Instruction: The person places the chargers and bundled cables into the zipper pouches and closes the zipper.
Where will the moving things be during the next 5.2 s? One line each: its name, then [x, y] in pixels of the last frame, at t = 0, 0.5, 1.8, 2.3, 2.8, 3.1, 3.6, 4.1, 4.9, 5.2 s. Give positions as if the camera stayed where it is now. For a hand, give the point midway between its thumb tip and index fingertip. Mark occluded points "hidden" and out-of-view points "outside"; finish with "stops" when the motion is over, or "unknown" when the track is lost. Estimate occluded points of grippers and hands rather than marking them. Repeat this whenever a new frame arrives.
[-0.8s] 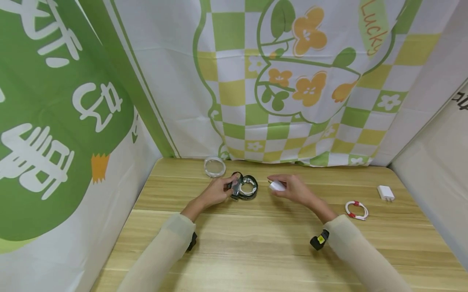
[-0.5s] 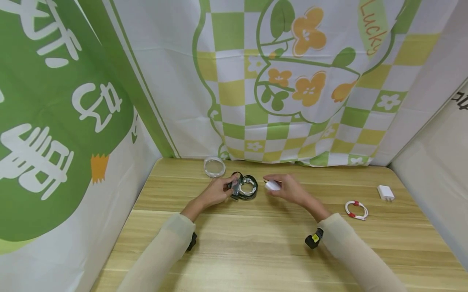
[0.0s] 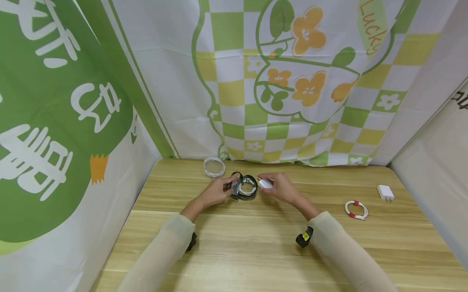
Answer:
white charger plug: [265, 183] [260, 183] [249, 183] stops
left hand: [229, 181] [230, 181] [230, 181] [231, 180] [234, 180] [234, 179] [239, 177] [237, 176] [241, 176] [242, 177]
right hand: [252, 182] [248, 181] [241, 179] [245, 183] [243, 186] [243, 185] [249, 180] [250, 177] [244, 184] [245, 182]

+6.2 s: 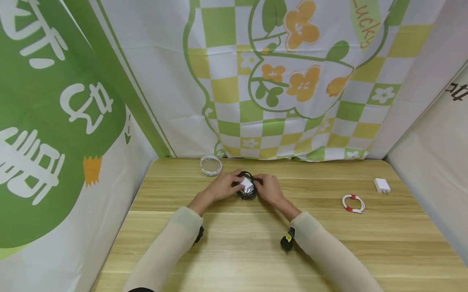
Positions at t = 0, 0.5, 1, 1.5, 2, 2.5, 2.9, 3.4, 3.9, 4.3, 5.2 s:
left hand: [238, 181] [239, 185] [240, 188] [244, 185] [249, 186] stops
right hand: [247, 178] [247, 177] [249, 176] [256, 177] [261, 186] [258, 195] [254, 198] [253, 198] [253, 198] [253, 198] [261, 191]

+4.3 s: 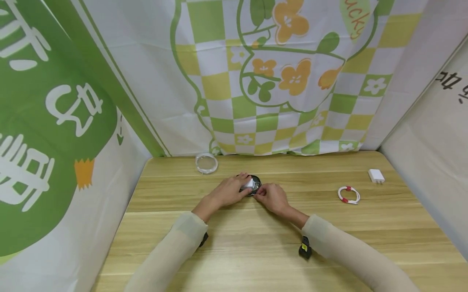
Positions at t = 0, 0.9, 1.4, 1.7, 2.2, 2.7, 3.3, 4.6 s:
right hand: [249, 195] [257, 187] [256, 181] [256, 183] [255, 190] [248, 197] [252, 192] [251, 181]

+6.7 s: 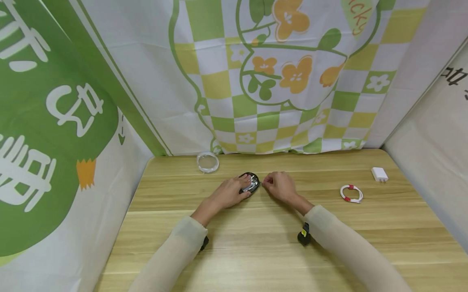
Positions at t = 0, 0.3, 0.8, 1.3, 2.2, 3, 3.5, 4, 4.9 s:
left hand: [244, 186] [244, 186] [244, 186] [241, 183] [244, 183] [244, 183] [244, 183] [243, 183] [235, 179]
right hand: [256, 183] [255, 179] [254, 178] [255, 184] [252, 192] [254, 181] [252, 179] [252, 179] [262, 179]

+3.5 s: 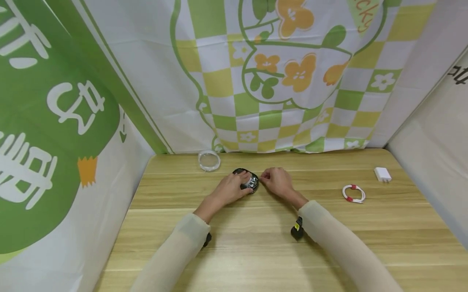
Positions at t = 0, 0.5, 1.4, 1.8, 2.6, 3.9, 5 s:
left hand: [245, 182] [245, 182] [236, 178] [220, 168] [210, 158] stops
right hand: [253, 178] [253, 178] [264, 178] [269, 179] [289, 180] [333, 191] [337, 194]

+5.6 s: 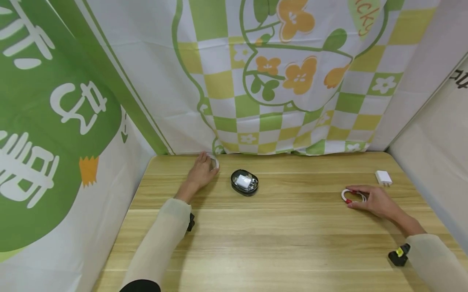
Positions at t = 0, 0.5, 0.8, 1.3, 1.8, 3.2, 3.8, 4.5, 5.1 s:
round white pouch with clear lid: [210, 164] [209, 167] [208, 171] [209, 176] [210, 179] stops
coiled white cable with red ties: [354, 196] [353, 195] [350, 193] [343, 188] [336, 183] [321, 174] [312, 171] [298, 168] [282, 165]
left hand: [207, 161] [206, 167] [206, 169] [207, 176] [207, 175] [205, 171] [201, 169] [201, 171] [197, 170]
right hand: [337, 195] [337, 194] [334, 192] [328, 187] [323, 182] [307, 174] [297, 171] [284, 168] [269, 166]

